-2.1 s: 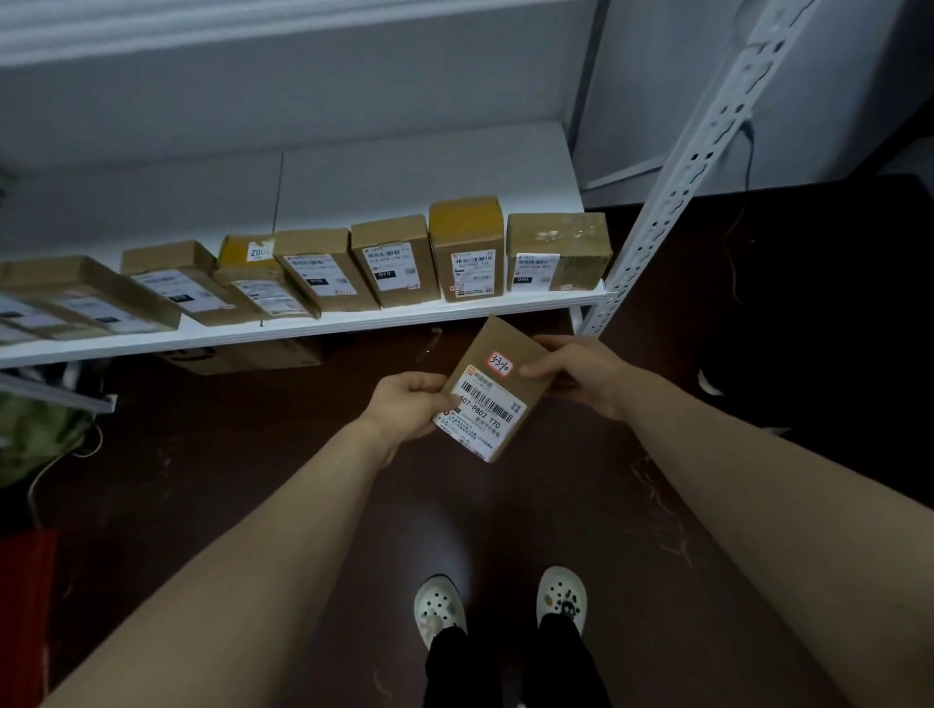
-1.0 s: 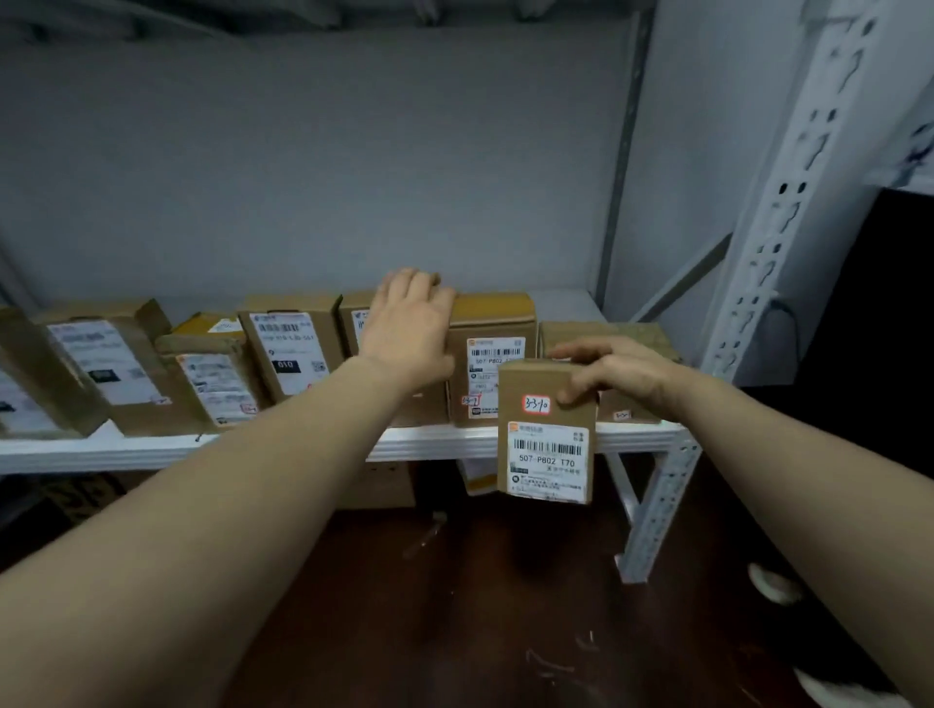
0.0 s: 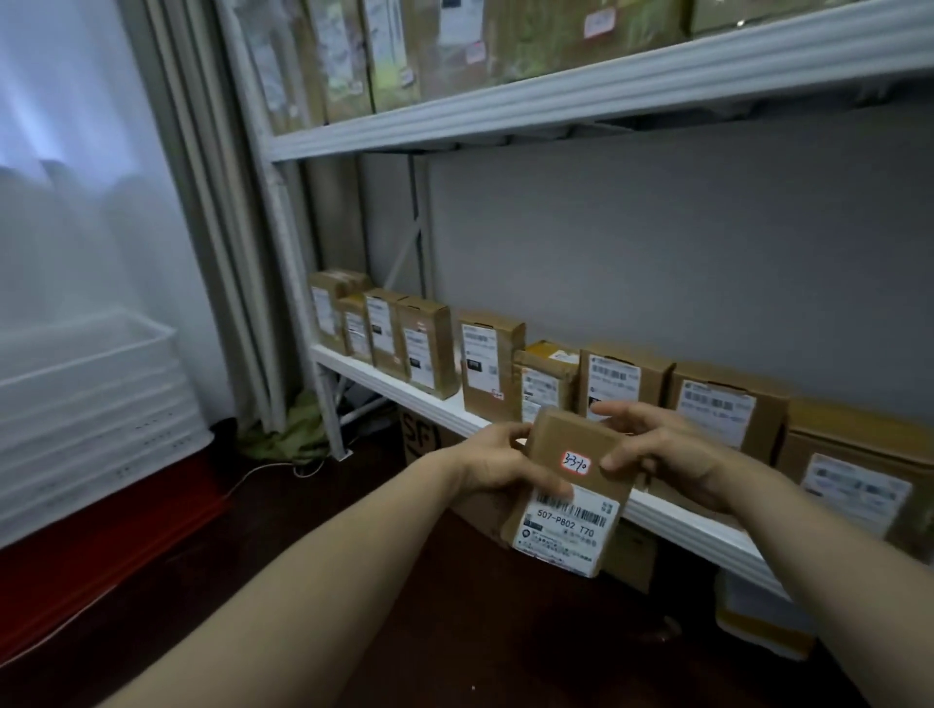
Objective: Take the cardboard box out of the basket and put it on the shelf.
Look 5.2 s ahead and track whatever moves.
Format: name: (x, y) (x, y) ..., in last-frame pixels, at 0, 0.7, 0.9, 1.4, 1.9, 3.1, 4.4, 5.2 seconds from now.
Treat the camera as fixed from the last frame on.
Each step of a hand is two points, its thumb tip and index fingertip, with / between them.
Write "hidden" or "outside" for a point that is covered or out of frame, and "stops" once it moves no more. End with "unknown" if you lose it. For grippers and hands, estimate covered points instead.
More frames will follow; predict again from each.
small cardboard box with 3-3-10 sticker: (571, 492) (434, 414) (424, 388) (419, 418) (419, 426) (455, 432) (507, 450) (498, 458)
tall cardboard box with 010 label: (487, 365) (487, 365) (490, 367) (494, 369) (475, 363) (467, 357) stops
worn yellow-taped box with white sticker on top: (546, 382) (546, 382) (546, 382) (546, 382) (546, 382) (543, 394) (516, 382) (516, 382)
tall cardboard box with 010 label: (622, 391) (622, 391) (622, 391) (622, 391) (622, 391) (622, 391) (609, 403) (580, 395)
left hand: (569, 496)/(546, 441) (430, 433)/(435, 374) (416, 404)/(435, 347) (399, 430)/(433, 386) (398, 435)/(430, 393) (438, 438)/(474, 392) (483, 458)/(525, 413) (474, 465)/(520, 420)
right hand: (604, 475)/(581, 416) (474, 338)/(482, 305) (464, 339)/(491, 299) (472, 340)/(489, 323) (457, 336)/(473, 322) (531, 387)/(541, 362) (600, 388)/(607, 360) (566, 384)/(581, 348)

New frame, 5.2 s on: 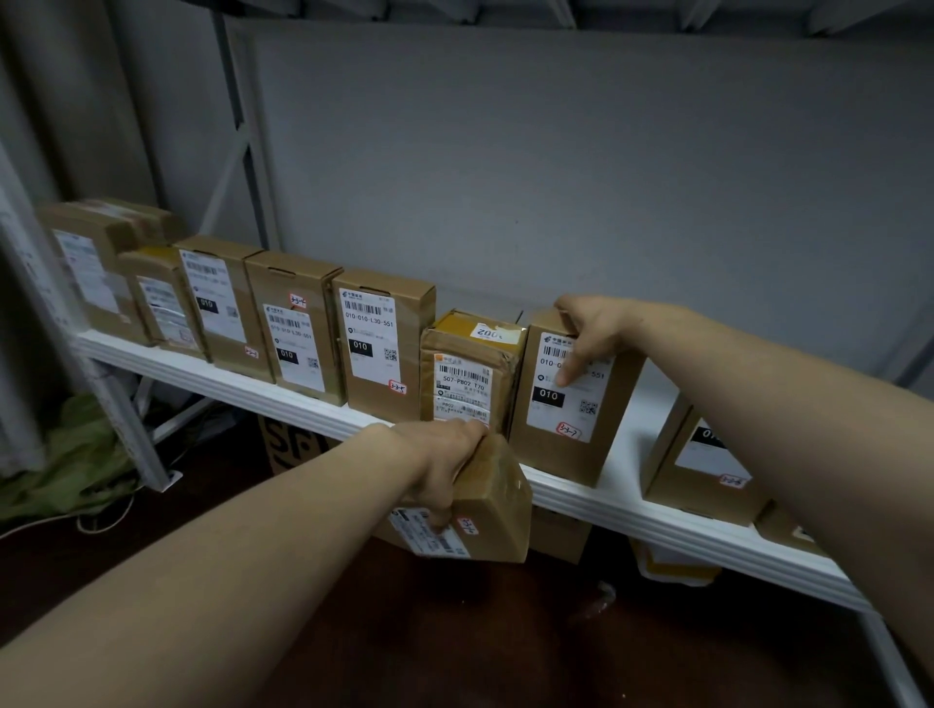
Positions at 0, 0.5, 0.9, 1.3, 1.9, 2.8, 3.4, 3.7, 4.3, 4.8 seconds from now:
small cardboard box with 3-3-10 sticker: (471, 505) (556, 515) (560, 528) (561, 533) (692, 577) (701, 596) (816, 639) (868, 673) outside outside
tall cardboard box with 010 label: (712, 460) (744, 434) (707, 423) (695, 423) (706, 424) stops
medium cardboard box with yellow-taped top: (795, 528) (795, 528) (795, 528) (795, 528) (896, 480) (829, 473) (823, 464) stops
left hand: (442, 527)/(487, 437) (529, 533)/(571, 442) (527, 548)/(568, 464) (530, 556)/(572, 469) (661, 588)/(708, 504) (669, 605)/(713, 522) (781, 645)/(833, 568) (834, 684)/(872, 597) outside/(925, 584) outside
right hand: (556, 383)/(557, 326) (708, 411)/(700, 324) (686, 402)/(671, 360) (664, 407)/(657, 340) (879, 488)/(824, 357) (808, 466)/(781, 365) outside outside/(913, 441) outside/(932, 457) outside

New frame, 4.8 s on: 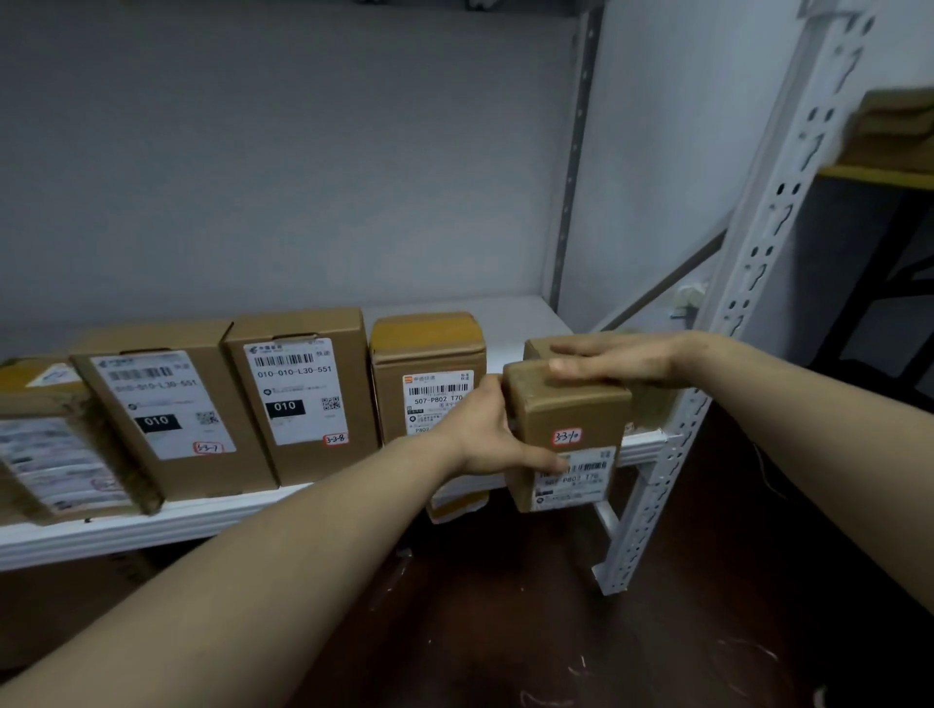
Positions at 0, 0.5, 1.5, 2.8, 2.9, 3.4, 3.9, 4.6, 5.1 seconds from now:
small cardboard box with 3-3-10 sticker: (566, 435) (549, 430) (536, 429) (122, 463) (38, 477) outside outside outside outside
medium cardboard box with yellow-taped top: (429, 384) (429, 384) (426, 395) (311, 439) (311, 439) hidden hidden hidden hidden
left hand: (563, 467)/(519, 384) (536, 482)/(509, 368) (422, 373)/(456, 316) (78, 419)/(101, 432) outside/(16, 447) outside outside outside outside
right hand: (539, 377)/(542, 372) (560, 438)/(534, 379) (527, 430)/(523, 370) (103, 419)/(122, 403) outside/(19, 408) outside outside outside outside

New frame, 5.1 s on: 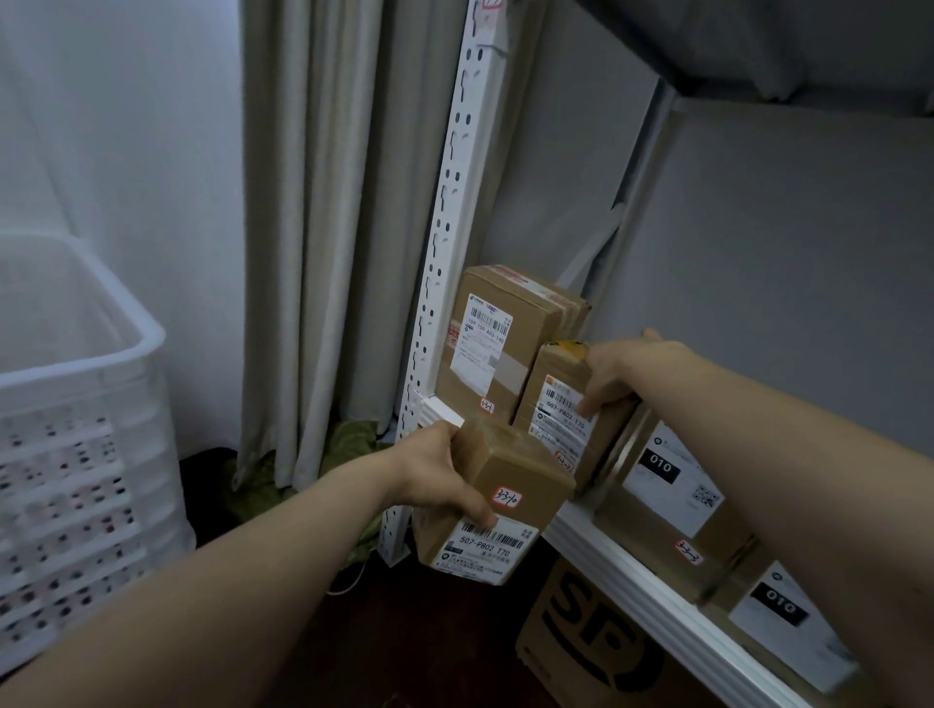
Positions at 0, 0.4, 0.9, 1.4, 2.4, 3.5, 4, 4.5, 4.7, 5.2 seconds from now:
small cardboard box with 3-3-10 sticker: (495, 502) (511, 500) (550, 512) (553, 528) (639, 574) (833, 686) outside outside outside outside
tall cardboard box with 010 label: (676, 496) (676, 496) (695, 476) (689, 474) (713, 469) stops
tall cardboard box with low 010 label: (795, 625) (795, 625) (795, 625) (795, 625) (852, 580) (897, 570) stops
left hand: (496, 522)/(481, 447) (512, 521)/(489, 445) (553, 540)/(520, 456) (557, 555)/(523, 468) (652, 608)/(601, 501) outside/(775, 581) outside/(782, 604) outside outside outside
right hand: (572, 407)/(586, 379) (558, 388)/(597, 364) (682, 449)/(685, 414) (667, 436)/(670, 406) (840, 534)/(814, 449) outside outside outside outside outside

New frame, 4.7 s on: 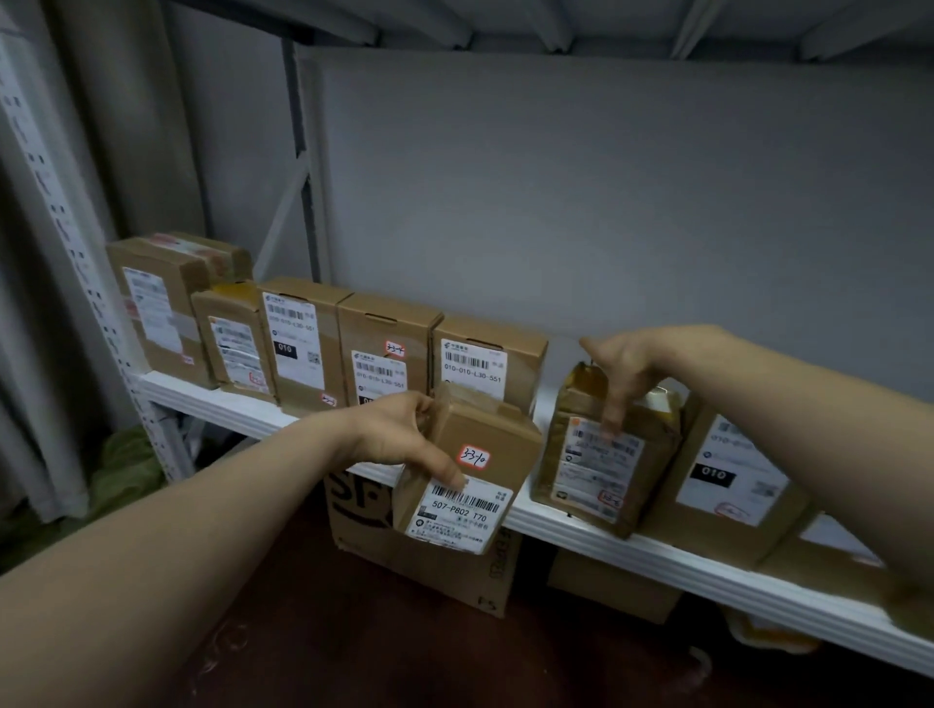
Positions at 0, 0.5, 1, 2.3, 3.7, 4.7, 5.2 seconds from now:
small cardboard box with 3-3-10 sticker: (467, 470) (475, 480) (514, 481) (677, 494) outside outside outside
worn yellow-taped box with white sticker on top: (606, 453) (594, 447) (624, 419) (624, 419) (624, 419) hidden hidden
left hand: (458, 486)/(448, 424) (463, 500)/(450, 430) (503, 500)/(495, 432) (654, 503)/(660, 446) outside/(923, 565) outside outside
right hand: (600, 442)/(587, 362) (583, 432)/(570, 361) (619, 411)/(623, 305) (848, 390)/(780, 342) outside outside outside

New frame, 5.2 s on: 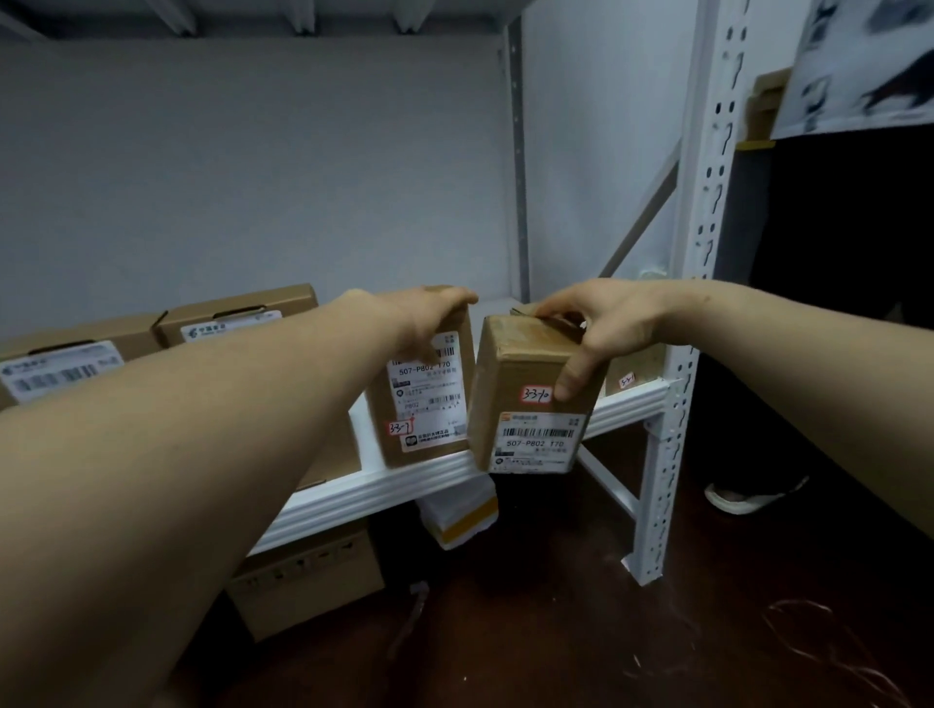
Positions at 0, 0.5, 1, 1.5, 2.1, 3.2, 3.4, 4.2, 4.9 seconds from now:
small cardboard box with 3-3-10 sticker: (534, 396) (522, 390) (506, 382) (507, 379) (503, 373) (505, 367) stops
medium cardboard box with yellow-taped top: (422, 382) (403, 386) stops
wide taped cardboard box with 060 label: (628, 365) (628, 365) (628, 365) (628, 365) (628, 365) (597, 346) stops
left hand: (431, 358)/(473, 291) (411, 365)/(452, 298) (407, 366)/(452, 292) (413, 374)/(453, 285) (418, 372)/(442, 263) (559, 453)/(532, 384) (561, 451)/(529, 380) (558, 465)/(539, 388) (335, 487)/(292, 417)
right hand: (548, 389)/(522, 322) (527, 379)/(507, 307) (506, 369)/(487, 305) (510, 393)/(476, 314) (503, 391)/(491, 285) (562, 381)/(621, 358) (556, 382)/(617, 356) (556, 388)/(610, 352) (389, 445)/(442, 394)

